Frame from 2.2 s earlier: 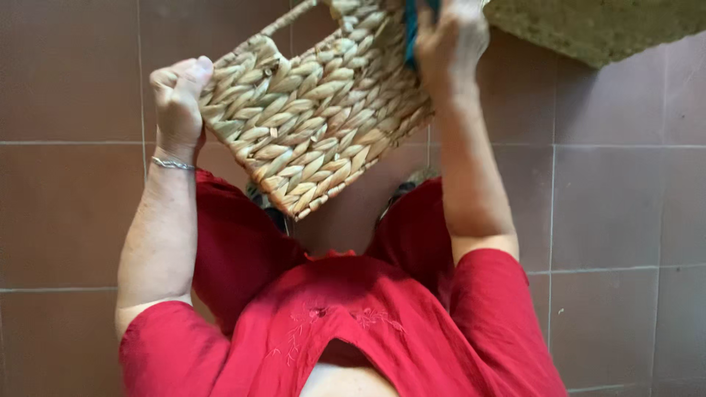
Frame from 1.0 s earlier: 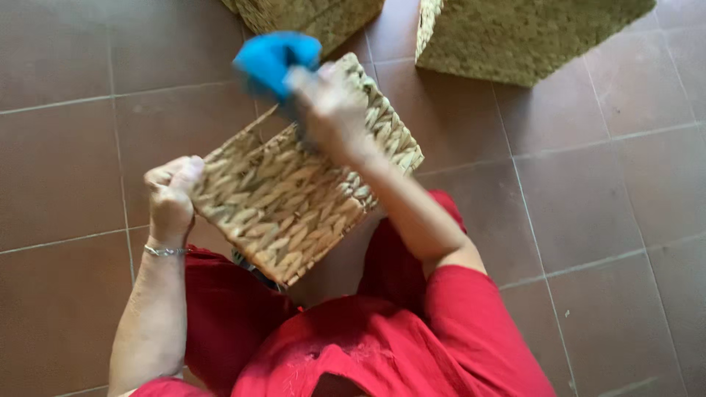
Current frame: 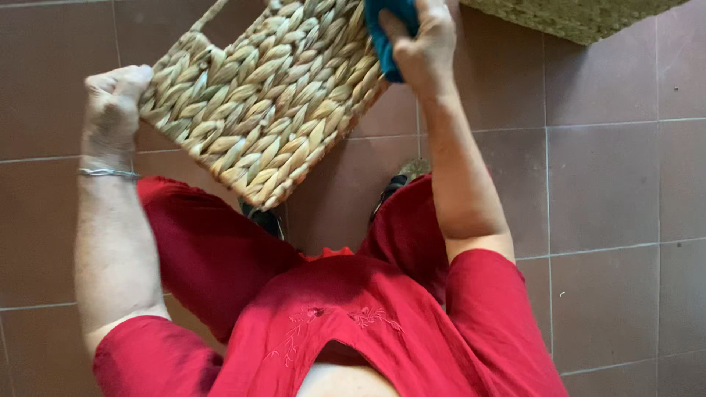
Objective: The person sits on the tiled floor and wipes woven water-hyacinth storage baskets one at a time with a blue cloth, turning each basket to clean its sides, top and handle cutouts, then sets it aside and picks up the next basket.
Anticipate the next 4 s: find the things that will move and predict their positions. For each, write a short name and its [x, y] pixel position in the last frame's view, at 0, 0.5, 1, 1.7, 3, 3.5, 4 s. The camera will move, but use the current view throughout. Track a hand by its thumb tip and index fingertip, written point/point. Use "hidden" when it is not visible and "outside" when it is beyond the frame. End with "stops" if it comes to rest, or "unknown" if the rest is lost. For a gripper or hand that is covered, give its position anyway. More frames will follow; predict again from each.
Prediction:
woven water-hyacinth basket: [270, 94] [246, 102] [257, 132] [290, 95] [328, 95] [334, 95] [334, 112]
blue cloth: [388, 31] [349, 28] [387, 34] [397, 10] [295, 63] [306, 50] [423, 14]
left hand: [145, 67]/[159, 91] outside [313, 3]/[298, 27] [228, 33]/[218, 69] [251, 68]/[247, 89] [245, 60]/[254, 88] [256, 93]/[258, 112]
right hand: [386, 16]/outside [349, 48]/[355, 21] [391, 43]/[392, 33] [385, 23]/outside [313, 91]/[305, 66] [316, 85]/[313, 71] [411, 39]/[431, 18]

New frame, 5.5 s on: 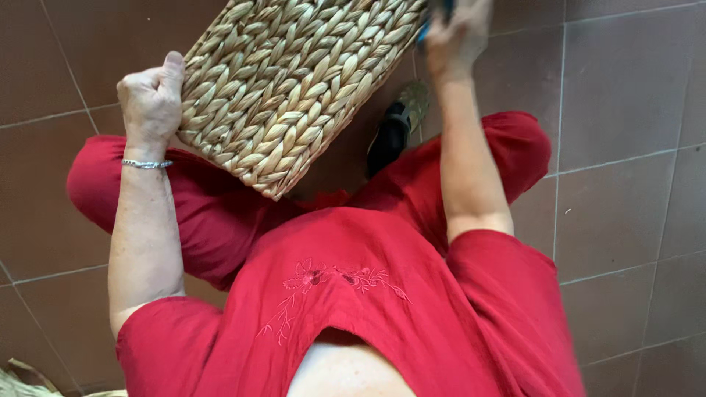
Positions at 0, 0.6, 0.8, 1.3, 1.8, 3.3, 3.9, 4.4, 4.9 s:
woven water-hyacinth basket: [292, 83] [318, 73] [311, 72] [296, 60] [293, 24] outside outside stops
blue cloth: [435, 15] outside outside [344, 31] [272, 74] outside outside outside outside
left hand: [177, 54]/[171, 91] [191, 76]/[188, 104] [183, 70]/[181, 100] [164, 59]/[166, 90] outside/[149, 31] outside outside outside outside
right hand: [442, 2]/outside outside outside [364, 82]/[354, 55] [312, 115]/[294, 86] outside outside unknown

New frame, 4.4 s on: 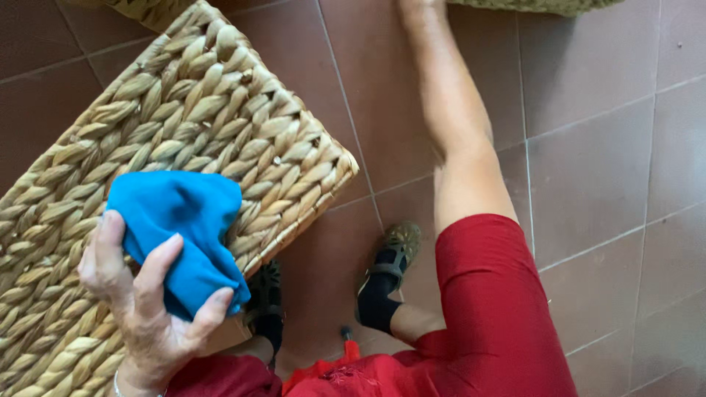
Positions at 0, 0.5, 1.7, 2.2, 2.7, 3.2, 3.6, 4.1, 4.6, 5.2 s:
blue cloth: [182, 232] [174, 232] [178, 223] [200, 177] [187, 206] [227, 253] [227, 249] [217, 272] [201, 204] [201, 267]
stack of woven baskets: hidden [527, 40] [651, 205] stops
left hand: [231, 286]/[176, 241] [222, 287]/[165, 244] [216, 261]/[166, 215] [211, 216]/[162, 178] [53, 257]/[106, 151] [167, 310]/[174, 202] [188, 292]/[167, 190] [163, 272]/[145, 233] [187, 177]/[125, 172] [194, 350]/[177, 259]

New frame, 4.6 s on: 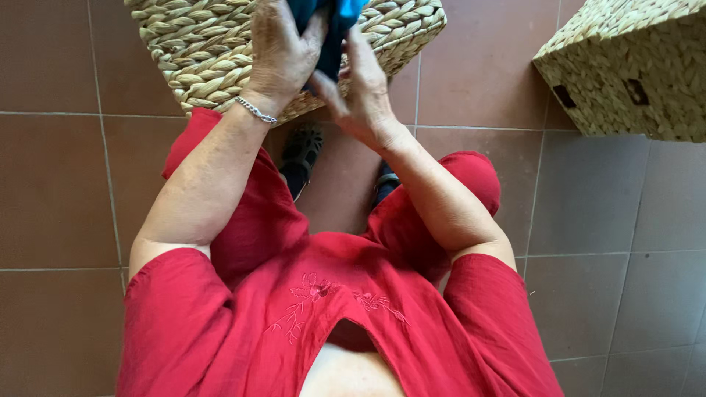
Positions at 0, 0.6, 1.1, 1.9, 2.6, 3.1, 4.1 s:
blue cloth: [331, 28] [326, 52] [306, 33] [303, 47] [292, 46] [274, 60] [326, 44]
left hand: [328, 10]/outside [322, 70]/[330, 19] [272, 14]/[269, 2] [313, 70]/[300, 37] [261, 48]/[285, 41] [244, 56]/[249, 50] [237, 66]/[226, 40]
right hand: [319, 82]/[347, 26] [345, 83]/[340, 37] [355, 21]/[366, 3] [313, 32]/[304, 11] [292, 70]/[304, 14] [282, 69]/[267, 80] [330, 50]/[334, 22]

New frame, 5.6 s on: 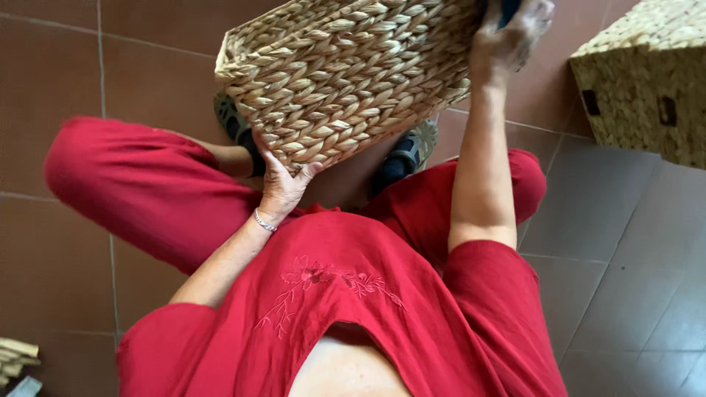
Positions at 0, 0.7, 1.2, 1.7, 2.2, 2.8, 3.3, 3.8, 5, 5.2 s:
woven water-hyacinth basket: [353, 77] [379, 74] [378, 73] [373, 72] [366, 73] [364, 72] [361, 75] [357, 75] [368, 84] [367, 84]
blue cloth: [502, 11] [367, 89] [366, 94] [363, 92] [357, 93] [355, 93] [354, 93] [351, 91] [313, 103] [338, 77]
left hand: [320, 164]/[251, 127] [249, 52]/[257, 57] [232, 44]/[236, 55] [217, 54]/[215, 53] [258, 75]/[261, 75] [252, 75]/[257, 75] [256, 82]/[258, 80] [252, 81]/[259, 78] [255, 80]/[246, 67] [246, 69]/[251, 65]
right hand: outside [371, 127]/[378, 98] [367, 132]/[376, 104] [366, 129]/[373, 103] [361, 130]/[369, 103] [358, 130]/[366, 103] [357, 128]/[366, 100] [355, 126]/[363, 99] [341, 142]/[332, 115] [380, 109]/[373, 84]

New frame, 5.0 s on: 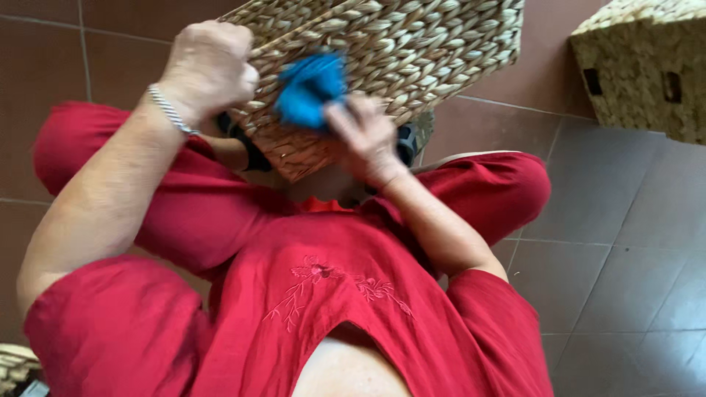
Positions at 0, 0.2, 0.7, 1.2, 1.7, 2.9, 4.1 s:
woven water-hyacinth basket: [370, 66] [364, 67] [356, 63] [350, 74] [350, 62] [415, 51] [419, 32]
blue cloth: [311, 90] [336, 63] [296, 67] [322, 59] [346, 51] [627, 78] [480, 70]
left hand: [249, 68]/[240, 55] [239, 57]/[244, 52] [243, 34]/[230, 56] [241, 44]/[229, 71] [221, 24]/[207, 54] outside outside
right hand: [341, 131]/[331, 102] [381, 96]/[373, 68] [337, 116]/[326, 83] unknown

